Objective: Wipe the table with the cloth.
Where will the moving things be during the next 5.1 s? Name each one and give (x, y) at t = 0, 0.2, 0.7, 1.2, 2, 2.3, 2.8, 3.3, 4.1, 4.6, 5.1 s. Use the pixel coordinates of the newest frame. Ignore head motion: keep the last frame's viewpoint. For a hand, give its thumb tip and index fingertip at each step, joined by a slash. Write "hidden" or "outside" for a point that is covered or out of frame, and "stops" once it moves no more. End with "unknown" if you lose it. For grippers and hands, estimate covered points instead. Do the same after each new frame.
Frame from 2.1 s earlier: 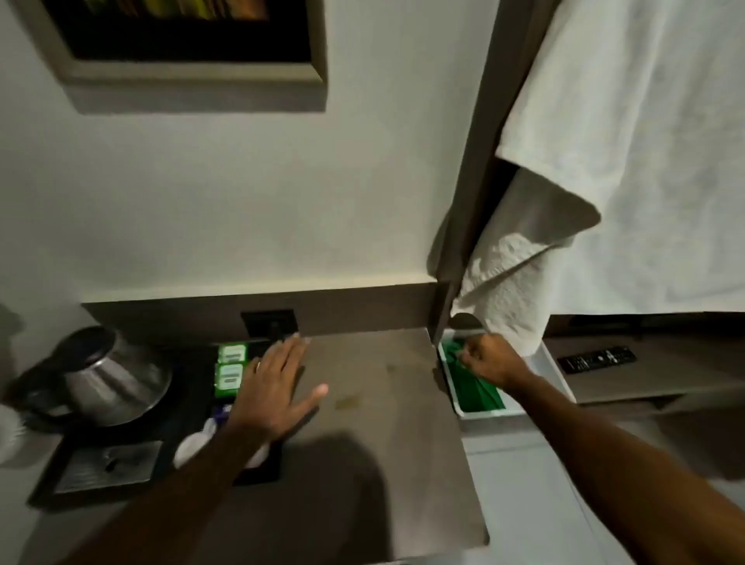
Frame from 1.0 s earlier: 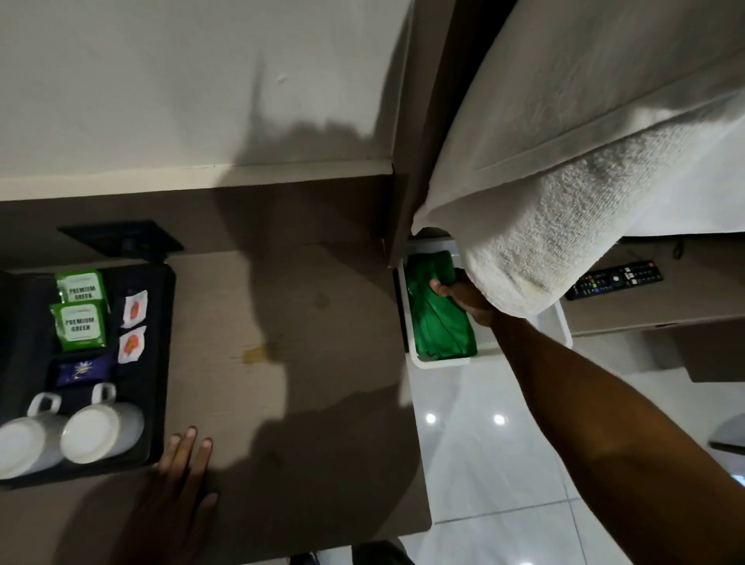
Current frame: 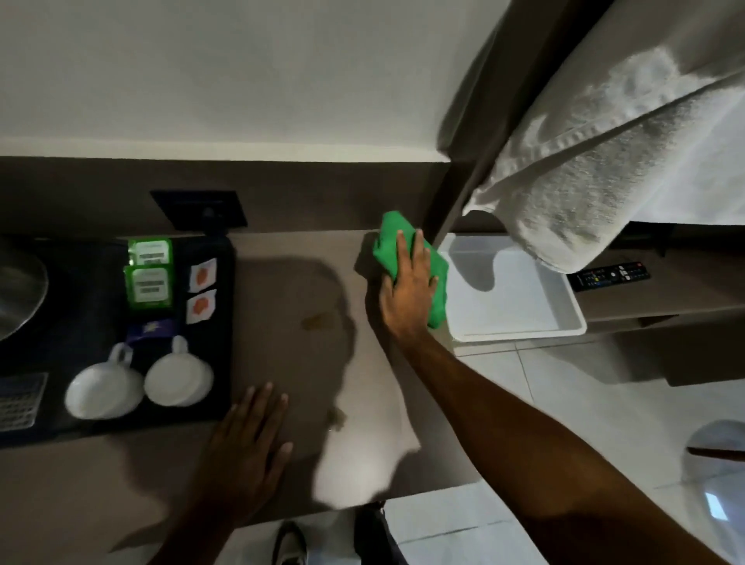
green cloth: (410, 266) (377, 288) (367, 280) (340, 274) (306, 283) (355, 274) (359, 289) (365, 367) (368, 431) (387, 424) (355, 455)
left hand: (286, 438)/(280, 397) (284, 441)/(281, 395) (288, 443)/(282, 397) (290, 444)/(284, 398) (286, 440)/(280, 396) (287, 440)/(281, 396) (288, 443)/(281, 399) (284, 440)/(277, 397) (266, 438)/(274, 396) (268, 436)/(274, 396) (277, 436)/(281, 394)
right hand: (381, 276)/(398, 238) (333, 283)/(353, 266) (331, 257)/(367, 243) (293, 277)/(322, 245) (256, 290)/(289, 251) (311, 261)/(352, 238) (315, 288)/(356, 256) (324, 383)/(357, 343) (328, 457)/(350, 398) (339, 417)/(383, 374) (294, 490)/(335, 419)

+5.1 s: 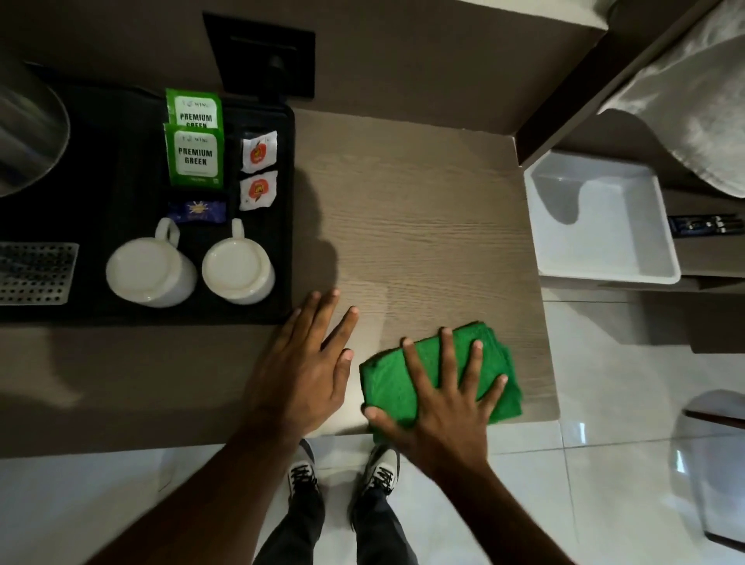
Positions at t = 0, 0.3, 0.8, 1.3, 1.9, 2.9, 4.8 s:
green cloth: (440, 379) (432, 324) (429, 358) (442, 264) (371, 261) (503, 335) (408, 193)
left hand: (343, 349)/(347, 305) (331, 371)/(332, 322) (306, 392)/(300, 338) (307, 392)/(301, 337) (310, 393)/(305, 339) (307, 395)/(298, 337) (320, 379)/(312, 325)
right hand: (367, 407)/(407, 339) (356, 326)/(405, 276) (359, 394)/(394, 322) (379, 254)/(424, 216) (310, 284)/(334, 229) (446, 322)/(485, 282) (368, 231)/(368, 177)

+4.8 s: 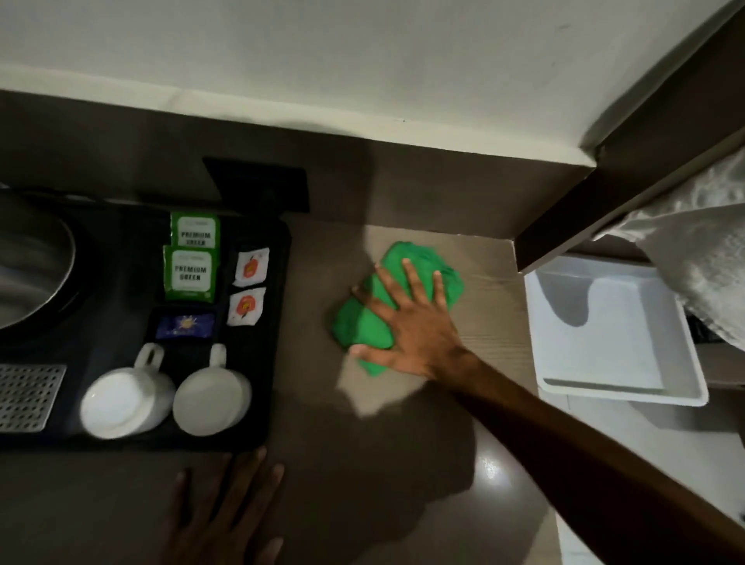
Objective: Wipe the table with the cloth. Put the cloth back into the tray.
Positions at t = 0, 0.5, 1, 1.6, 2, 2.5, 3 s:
green cloth: (398, 305) (445, 271) (423, 292) (587, 398) (596, 330) (649, 361) (563, 332)
left hand: (286, 521)/(287, 448) (344, 420)/(346, 364) (333, 347)/(334, 303) (318, 340)/(318, 300) (330, 345)/(322, 305) (477, 326)/(458, 282) (525, 325)/(499, 281)
right hand: (354, 345)/(359, 285) (384, 270)/(416, 236) (363, 310)/(393, 264) (578, 389)/(554, 377) (663, 290)/(607, 290) (657, 324)/(686, 323) (557, 311)/(569, 289)

